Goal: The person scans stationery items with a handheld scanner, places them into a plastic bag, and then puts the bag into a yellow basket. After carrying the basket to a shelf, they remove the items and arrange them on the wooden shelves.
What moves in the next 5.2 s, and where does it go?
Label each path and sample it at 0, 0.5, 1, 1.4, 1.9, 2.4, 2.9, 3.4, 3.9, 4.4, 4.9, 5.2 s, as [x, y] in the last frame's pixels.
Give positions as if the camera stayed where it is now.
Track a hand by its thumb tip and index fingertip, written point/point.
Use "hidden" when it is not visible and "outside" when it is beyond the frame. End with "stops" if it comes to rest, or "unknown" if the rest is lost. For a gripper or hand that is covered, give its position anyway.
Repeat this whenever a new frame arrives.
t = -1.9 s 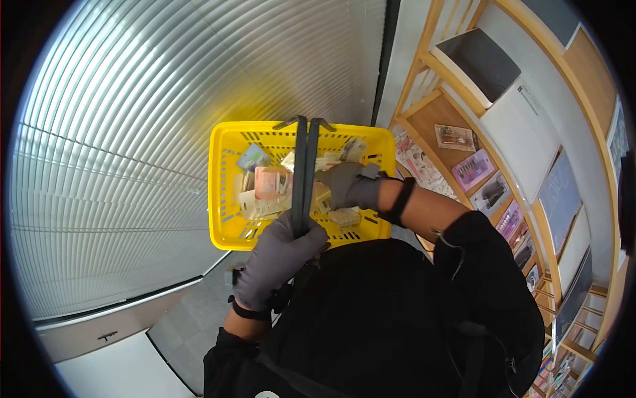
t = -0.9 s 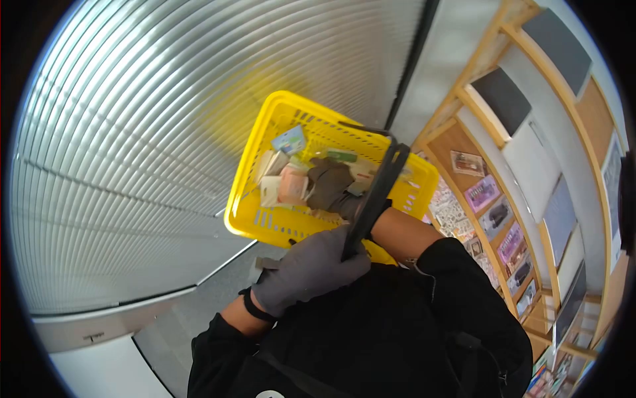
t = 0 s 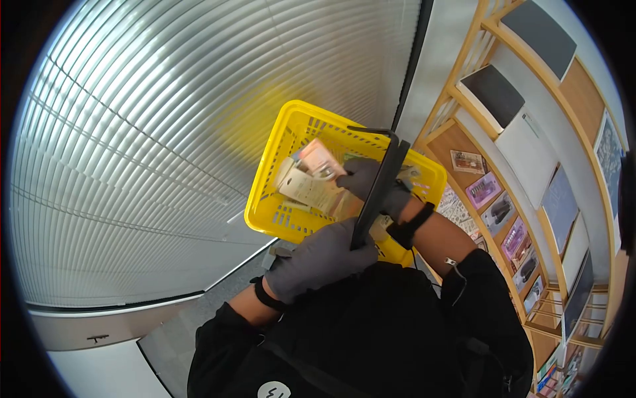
yellow shopping basket: [340, 184] [340, 205] [337, 204] [326, 201] [320, 193] [381, 196] [386, 186] [372, 179] [365, 179] [355, 176] [397, 237] [455, 328]
pink stationery blister pack: [322, 160] [457, 153] [450, 143] stops
cream stationery blister pack: [307, 189] [302, 217] [302, 218] [298, 211] [369, 217] [492, 216] [507, 231] stops
peach stationery pack: hidden hidden hidden hidden hidden hidden hidden [391, 196] [399, 198] [406, 200] [417, 301] [431, 362]
light blue watch in clear wrapper: hidden [384, 193] [381, 195] [393, 195] [407, 195] [420, 195] [425, 188] hidden hidden hidden [427, 262] [472, 348]
left hand: [373, 252]/[365, 250] [357, 243]/[351, 244] [362, 252]/[356, 252] [370, 259]/[364, 258] [362, 253]/[355, 253] [374, 232]/[367, 233] [380, 222]/[372, 223] [380, 232]/[370, 233] [376, 230]/[366, 232] [370, 233]/[359, 234] [376, 293]/[369, 290] [425, 373]/[419, 368]
right hand: [340, 182]/[345, 178] [468, 164]/[461, 167] [443, 154]/[441, 164] [318, 223]/[314, 202] [366, 216]/[360, 209] [493, 226]/[495, 217] [520, 240]/[520, 229] [406, 208]/[399, 191] [370, 195]/[369, 190] [417, 214]/[417, 202] [422, 314]/[427, 303] [434, 372]/[440, 366]

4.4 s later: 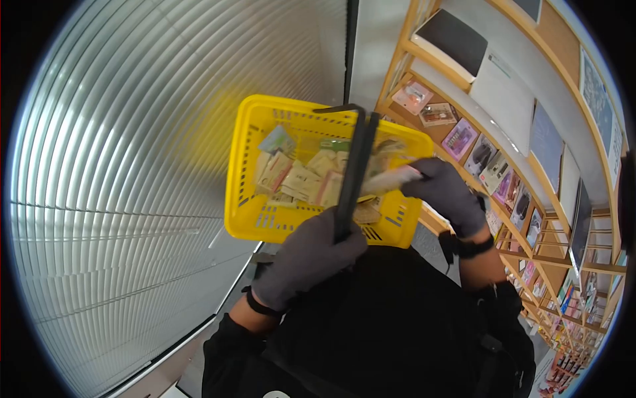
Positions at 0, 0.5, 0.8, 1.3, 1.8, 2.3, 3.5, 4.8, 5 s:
yellow shopping basket: [326, 174] [392, 226] [478, 300] [522, 378] [521, 383] [535, 377] [553, 375] [559, 378] [560, 381]
peach stationery pack: [389, 180] [428, 278] [459, 329] [494, 386] outside [526, 385] [547, 382] [555, 383] [555, 386]
light blue watch in clear wrapper: hidden [432, 244] [498, 311] [517, 391] [512, 397] [526, 389] [548, 383] [555, 384] [556, 386]
left hand: [363, 236]/[351, 238] [388, 294]/[378, 290] [461, 349]/[453, 346] [506, 393]/[504, 392] [521, 384]/[519, 382] [533, 379]/[532, 378] [552, 377]/[551, 376] [558, 380]/[558, 379] [559, 381]/[559, 381]
right hand: [405, 193]/[402, 178] [437, 290]/[439, 277] [464, 336]/[469, 329] [489, 395]/[495, 388] outside [471, 392]/[466, 394] outside outside outside

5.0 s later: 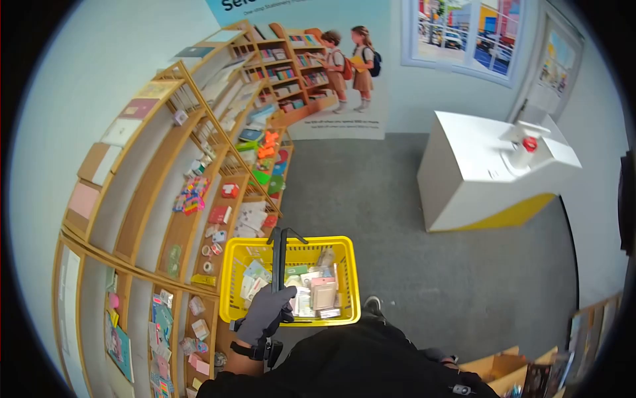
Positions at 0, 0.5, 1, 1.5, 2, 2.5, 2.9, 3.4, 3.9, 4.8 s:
yellow shopping basket: [289, 282] [308, 182] [350, 106] [437, 95] [473, 123] [474, 132] [471, 138] [471, 138] [473, 128] [476, 130]
peach stationery pack: [323, 294] [336, 180] [365, 110] [448, 103] [474, 130] [476, 138] [473, 149] [473, 148] [476, 131] [482, 133]
light blue watch in clear wrapper: [326, 262] [339, 168] [373, 113] [457, 112] [487, 145] [488, 154] [485, 164] [485, 164] [487, 149] [487, 149]
left hand: [292, 287]/[291, 292] [308, 173]/[309, 180] [355, 103]/[354, 107] [439, 79]/[437, 82] [470, 93]/[471, 101] [469, 96]/[469, 103] [460, 96]/[458, 99] [461, 89]/[459, 92] [460, 96]/[458, 99] [491, 119]/[489, 120]
right hand: [419, 355]/[422, 355] [410, 198]/[410, 205] [426, 159]/[422, 165] [456, 113]/[455, 121] [480, 137]/[480, 145] [483, 149]/[483, 158] [486, 141]/[488, 151] [485, 137]/[491, 146] [460, 111]/[462, 120] [480, 121]/[477, 126]

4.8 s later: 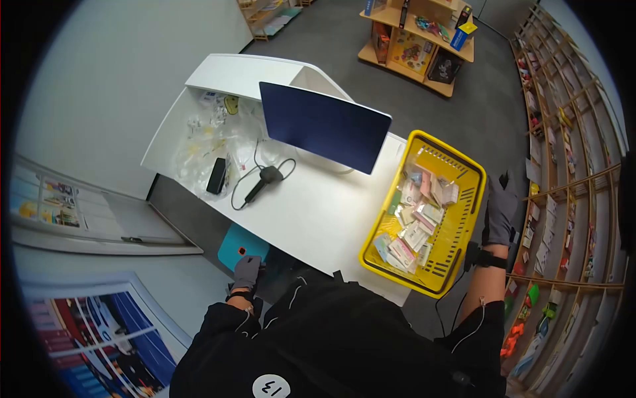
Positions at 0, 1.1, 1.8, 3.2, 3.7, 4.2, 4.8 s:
light blue watch in clear wrapper: [414, 177] [414, 177] [415, 178] [411, 204] [414, 206] [413, 214] [424, 181]
left hand: [257, 255]/[260, 259] [240, 191]/[238, 184] [228, 241]/[227, 241] [240, 243]/[240, 242] [244, 240]/[243, 239] [243, 244]/[243, 244] [238, 252]/[238, 251]
right hand: [494, 178]/[506, 171] [405, 199]/[411, 187] [405, 185]/[407, 183] [415, 211]/[416, 207] [419, 211]/[419, 206] [422, 210]/[421, 209] [426, 177]/[427, 171]

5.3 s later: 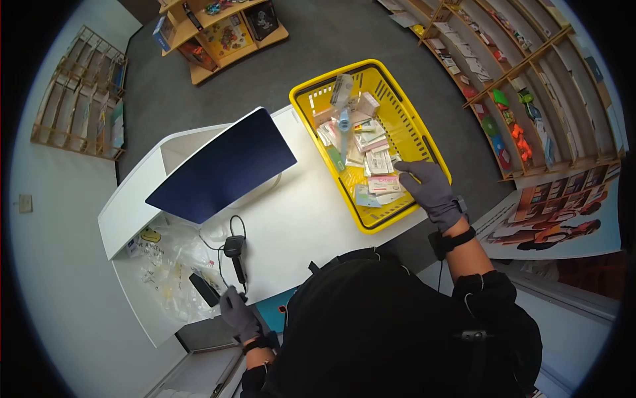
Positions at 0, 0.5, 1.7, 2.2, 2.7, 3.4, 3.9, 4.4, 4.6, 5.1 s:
clear smiley plastic bag: hidden [173, 229] [173, 229] [173, 229] [159, 272] [243, 242] [268, 276] [264, 288] [252, 261] [248, 254]
left hand: [232, 290]/[235, 288] outside [219, 291]/[214, 291] [187, 231]/[184, 233] [167, 286]/[161, 279] [246, 299]/[248, 292] [242, 272]/[239, 252] [241, 277]/[223, 250] [225, 262]/[226, 242] [223, 280]/[229, 268]
right hand: [403, 175]/[400, 165] [395, 181]/[397, 174] [397, 177]/[400, 173] [396, 178]/[400, 173] [397, 176]/[397, 168] [268, 253]/[271, 242] [288, 272]/[302, 255] [290, 273]/[302, 257] [301, 267]/[309, 249] [285, 261]/[295, 184]

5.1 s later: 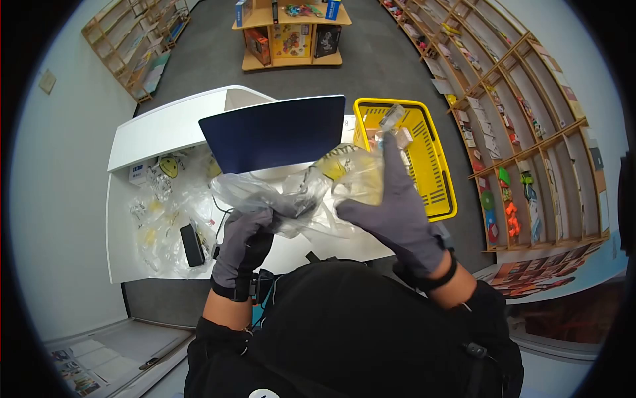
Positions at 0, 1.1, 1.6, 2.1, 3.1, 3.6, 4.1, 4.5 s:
clear smiley plastic bag: [308, 189] [214, 194] [235, 171] [203, 172] stops
clear thank-you smiley plastic bag: [159, 242] [159, 242] [159, 242] [159, 242] [164, 233] [230, 223] [316, 205] [299, 208]
left hand: [260, 213]/[269, 205] [219, 201]/[219, 203] [217, 133]/[210, 127] [178, 185]/[170, 178] [158, 250]/[155, 254] [189, 240]/[200, 230] [258, 221]/[232, 192] [266, 217]/[269, 216]
right hand: [368, 182]/[393, 134] [351, 191]/[339, 194] [421, 198]/[402, 203] [395, 174]/[375, 181] [392, 186]/[375, 189] [344, 217]/[343, 176] [337, 204]/[344, 209] [370, 203]/[374, 199]

